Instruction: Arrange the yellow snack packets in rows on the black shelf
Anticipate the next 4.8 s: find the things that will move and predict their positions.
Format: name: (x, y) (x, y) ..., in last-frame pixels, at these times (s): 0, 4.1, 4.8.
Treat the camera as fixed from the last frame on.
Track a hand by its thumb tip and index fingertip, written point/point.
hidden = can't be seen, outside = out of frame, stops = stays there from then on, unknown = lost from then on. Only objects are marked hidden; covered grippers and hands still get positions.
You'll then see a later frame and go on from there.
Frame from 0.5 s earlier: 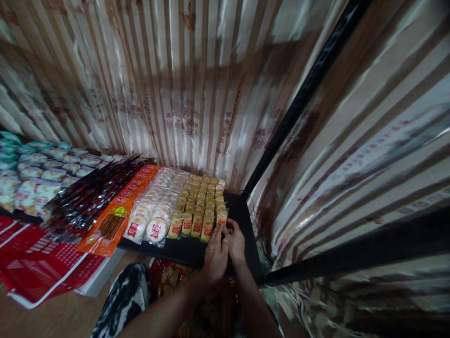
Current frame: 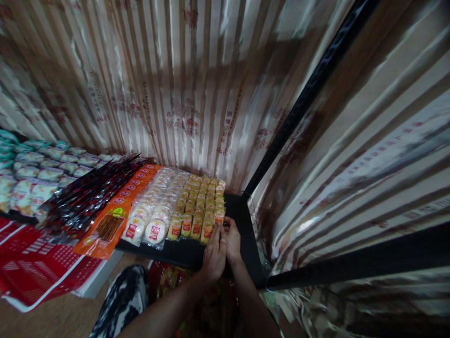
left hand: (222, 239)/(222, 228) (183, 316)/(188, 293) (197, 299)/(200, 285)

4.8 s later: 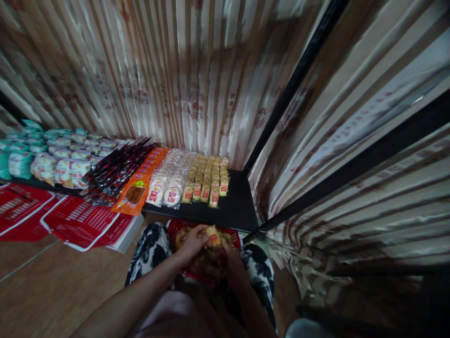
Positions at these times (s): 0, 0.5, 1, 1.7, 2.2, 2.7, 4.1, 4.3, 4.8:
yellow snack packet with red label: (213, 238) (218, 226) (228, 215) (224, 195) stops
left hand: (210, 235)/(212, 229) (215, 229)/(213, 226) (226, 225)/(226, 221) (221, 210)/(217, 202) (222, 210)/(217, 200) (223, 211)/(222, 203) unknown
right hand: (224, 243)/(216, 253) (225, 234)/(225, 227) (231, 218)/(241, 209) (228, 196)/(228, 190) stops

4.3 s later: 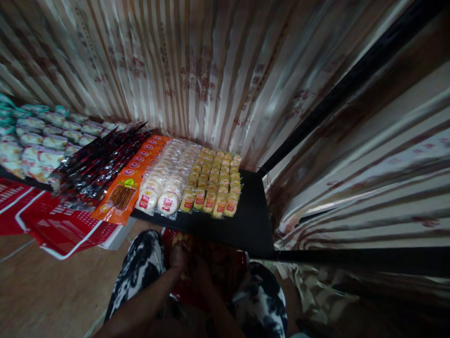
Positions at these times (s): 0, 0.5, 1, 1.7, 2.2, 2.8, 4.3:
yellow snack packet with red label: hidden hidden (210, 259) (235, 218) (233, 212) (232, 209) (231, 204)
left hand: (183, 249)/(186, 248) (188, 259)/(196, 260) (205, 243)/(210, 244) (221, 235)/(231, 228) (219, 231)/(227, 219) (227, 233)/(235, 224) (231, 232)/(237, 216)
right hand: (193, 262)/(187, 254) (202, 275)/(197, 254) (211, 274)/(214, 259) (233, 224)/(237, 220) (233, 218)/(237, 218) (234, 220)/(234, 218) unknown

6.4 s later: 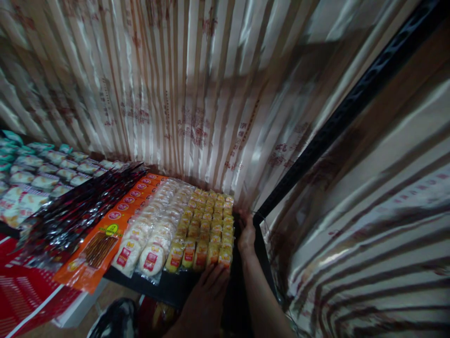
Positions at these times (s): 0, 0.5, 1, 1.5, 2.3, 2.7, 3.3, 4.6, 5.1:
left hand: (217, 299)/(233, 278) (213, 301)/(231, 281) (221, 298)/(232, 278) (218, 298)/(232, 277) (225, 300)/(230, 279) (226, 303)/(229, 280) (222, 304)/(228, 286) outside outside
right hand: (251, 216)/(241, 211) (254, 231)/(241, 222) (236, 210)/(226, 207) unknown

